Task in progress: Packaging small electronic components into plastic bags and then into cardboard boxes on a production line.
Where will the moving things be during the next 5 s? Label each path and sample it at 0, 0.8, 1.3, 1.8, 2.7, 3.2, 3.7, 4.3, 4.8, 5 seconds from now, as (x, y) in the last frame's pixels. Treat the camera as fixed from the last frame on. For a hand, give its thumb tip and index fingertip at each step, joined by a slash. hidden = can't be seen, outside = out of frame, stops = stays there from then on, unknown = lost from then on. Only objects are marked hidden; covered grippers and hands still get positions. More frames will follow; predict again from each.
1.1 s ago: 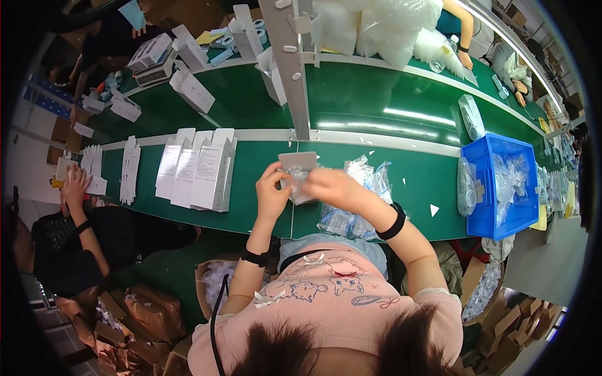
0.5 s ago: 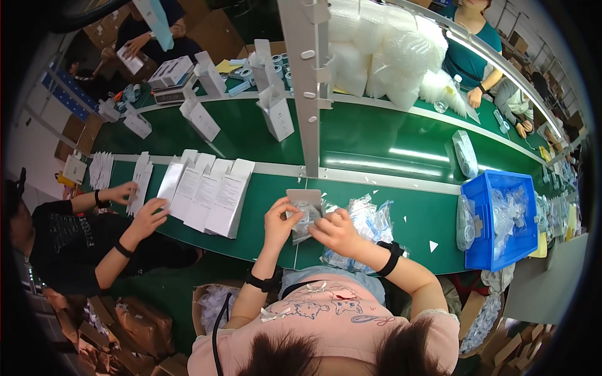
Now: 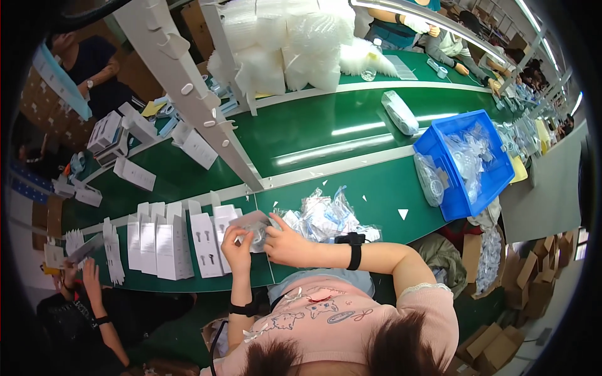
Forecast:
white cardboard product box: (252, 231) (298, 120) (214, 141) stops
white cardboard product box: (226, 230) (237, 235) (251, 243) (248, 218) (254, 221) (249, 221) (245, 231) (253, 227) (308, 142) (298, 136)
handheld fan in plastic bag: (400, 113) (400, 113) (381, 120) (294, 146) (247, 215) (236, 219) (230, 231) (234, 240) (296, 139) (282, 130)
handheld fan in plastic bag: (254, 235) (299, 108) (191, 140) stops
small clear accessory bag: hidden hidden hidden hidden (330, 214) (267, 225) (254, 229) hidden hidden hidden
left hand: (253, 236)/(247, 234) (247, 245)/(224, 217) (263, 249)/(254, 220) (259, 229)/(235, 213) (268, 241)/(239, 229) (248, 229)/(237, 220) (243, 242)/(237, 234) (248, 241)/(247, 233) (234, 262)/(228, 256) (213, 249)/(203, 240)
right hand: (279, 263)/(265, 245) (296, 134)/(316, 106) (374, 129)/(378, 111) (305, 146)/(316, 124) (327, 221)/(327, 210) (268, 225)/(263, 218) (263, 240)/(255, 233) (268, 249)/(255, 211) (310, 161)/(314, 136) (299, 151)/(307, 124)

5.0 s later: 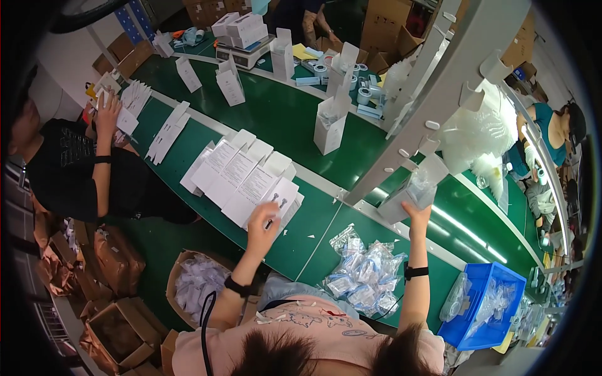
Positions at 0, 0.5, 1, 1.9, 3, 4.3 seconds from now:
white cardboard product box: (330, 125) (320, 119) (309, 78) (317, 68) (317, 68) hidden
white cardboard product box: (412, 193) (390, 206) (407, 200) (384, 152) (295, 66) hidden
handheld fan in plastic bag: (420, 189) (398, 204) (393, 187) (382, 152) (295, 63) hidden
handheld fan in plastic bag: (328, 115) (315, 110) (307, 68) (317, 61) (317, 61) hidden
left hand: (279, 221)/(278, 209) (323, 130)/(303, 104) (318, 85)/(298, 73) (362, 168)/(373, 140) (305, 76)/(285, 69) (294, 86)/(302, 74)
right hand: (404, 204)/(424, 189) (382, 215)/(394, 201) (384, 226)/(390, 218) (377, 173)/(385, 151) (421, 229)/(421, 226) (238, 258)/(235, 229)

